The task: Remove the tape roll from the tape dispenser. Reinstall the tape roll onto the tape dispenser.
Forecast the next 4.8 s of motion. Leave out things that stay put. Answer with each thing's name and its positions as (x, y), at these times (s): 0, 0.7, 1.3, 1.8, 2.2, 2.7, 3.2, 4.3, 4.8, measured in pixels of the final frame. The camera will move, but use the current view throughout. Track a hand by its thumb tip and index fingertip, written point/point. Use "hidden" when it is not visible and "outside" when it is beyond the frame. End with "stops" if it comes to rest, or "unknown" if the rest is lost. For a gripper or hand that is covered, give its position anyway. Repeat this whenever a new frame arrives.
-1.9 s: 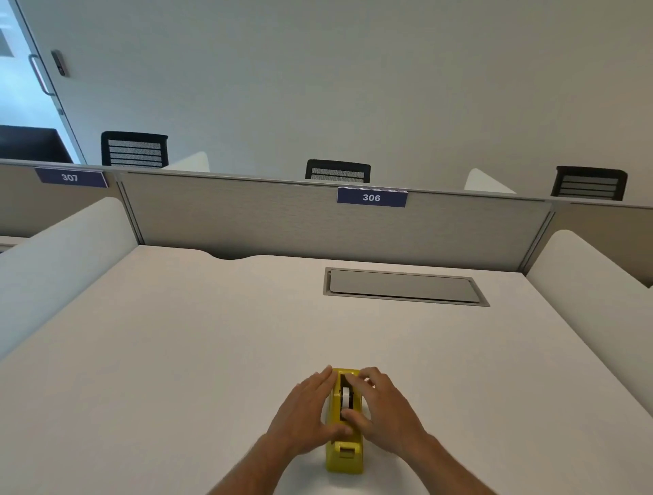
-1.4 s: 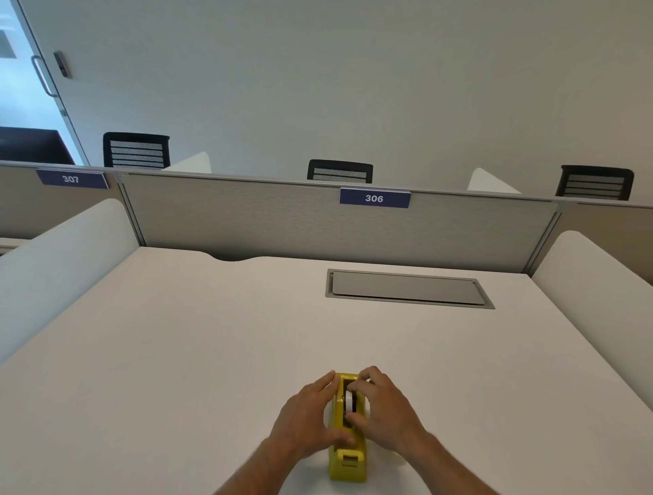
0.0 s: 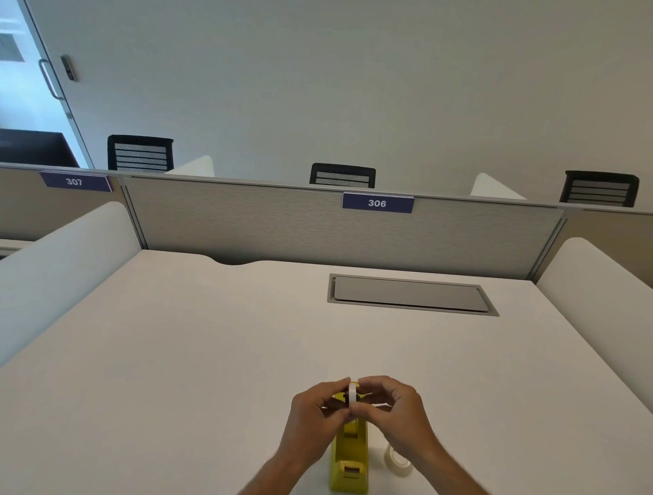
thin white tape roll: (352, 394) (362, 392) (361, 395) (365, 395) (381, 394) (393, 409) (387, 413) stops
black dispenser spindle: (348, 395) (354, 396) (351, 398) (349, 394) (348, 394) (351, 398) (350, 400) (362, 403) (363, 402)
clear yellowish tape roll: (398, 460) (398, 460) (398, 460) (398, 460) (398, 460) (398, 460) (398, 460) (380, 410) (376, 405)
left hand: (354, 412)/(354, 379) (361, 411)/(360, 384) (360, 413)/(360, 382) (359, 409)/(351, 384) (363, 409)/(348, 388) (366, 417)/(352, 393) (366, 417)/(349, 396) (362, 410)/(361, 392) (363, 410)/(363, 389)
right hand: (352, 409)/(356, 387) (360, 400)/(359, 390) (360, 403)/(358, 390) (363, 398)/(364, 388) (377, 397)/(380, 383) (399, 413)/(389, 413) (384, 454)/(383, 426) (374, 416)/(376, 395) (371, 419)/(375, 387)

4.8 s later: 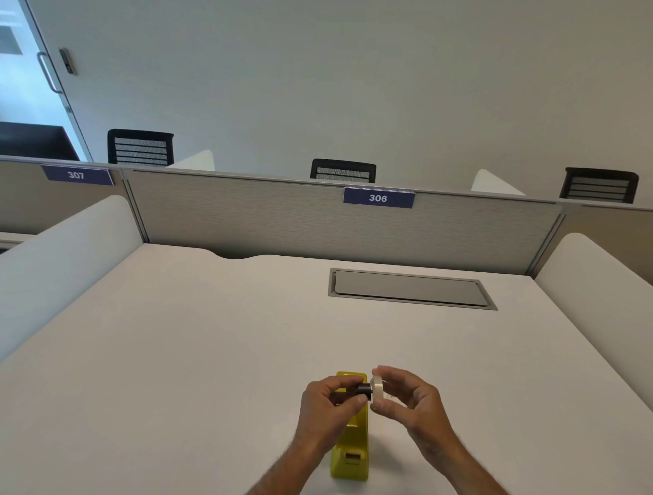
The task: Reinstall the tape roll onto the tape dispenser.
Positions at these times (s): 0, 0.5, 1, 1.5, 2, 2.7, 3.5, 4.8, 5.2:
black dispenser spindle: (364, 391) (367, 391) (366, 391) (366, 396) (352, 397) (352, 402) (352, 400) (349, 404) (349, 404)
clear yellowish tape roll: (377, 392) (377, 390) (373, 391) (361, 397) (351, 397) (352, 401) (352, 397) (351, 403) (351, 403)
left hand: (364, 398)/(364, 379) (367, 398)/(368, 377) (366, 397)/(373, 377) (355, 402)/(366, 381) (346, 400)/(355, 383) (345, 403)/(349, 379) (344, 397)/(346, 370) (348, 414)/(352, 379) (353, 414)/(354, 380)
right hand: (372, 407)/(376, 376) (373, 409)/(375, 376) (370, 412)/(371, 379) (358, 413)/(363, 384) (360, 405)/(353, 387) (356, 407)/(358, 386) (358, 401)/(356, 386) (347, 416)/(342, 387) (351, 408)/(350, 404)

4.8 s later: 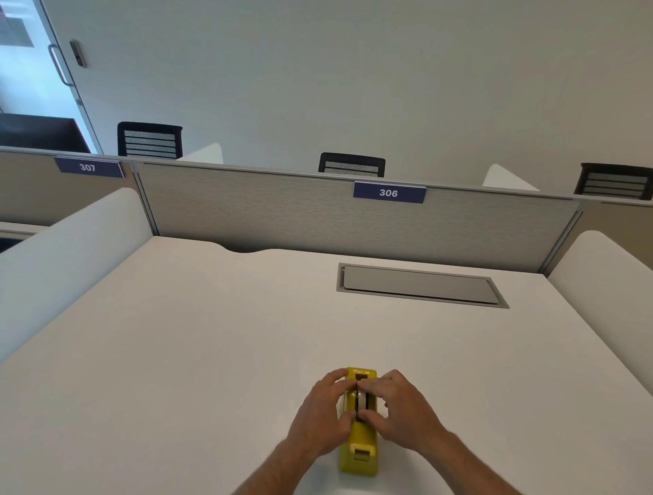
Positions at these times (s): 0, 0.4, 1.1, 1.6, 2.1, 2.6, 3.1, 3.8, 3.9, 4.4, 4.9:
left hand: (357, 409)/(361, 375) (363, 410)/(364, 376) (366, 409)/(364, 377) (367, 408)/(363, 380) (369, 406)/(363, 381) (370, 413)/(362, 383) (370, 411)/(361, 384) (372, 410)/(361, 383) (372, 409)/(361, 382) (371, 410)/(361, 385) (370, 413)/(362, 384)
right hand: (357, 412)/(351, 383) (360, 404)/(359, 400) (360, 394)/(359, 399) (361, 397)/(362, 400) (365, 392)/(362, 397) (361, 405)/(358, 392) (361, 401)/(358, 395) (362, 404)/(358, 389) (361, 402)/(358, 390) (363, 401)/(356, 387) (363, 407)/(361, 392)

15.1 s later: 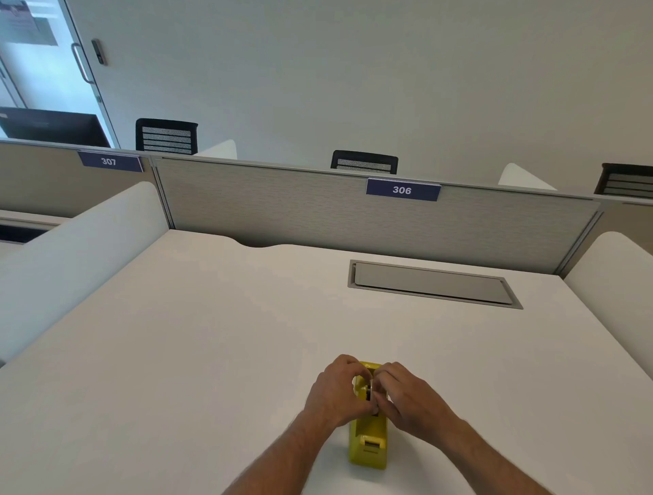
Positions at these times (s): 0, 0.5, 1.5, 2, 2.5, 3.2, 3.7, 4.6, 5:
right hand: (375, 389)/(377, 391) (378, 402)/(375, 392) (373, 403)/(378, 407) (371, 413)/(377, 411) (374, 405)/(372, 393) (373, 410)/(375, 408) (375, 413)/(376, 412) (375, 423)/(374, 420) (375, 431)/(367, 420)

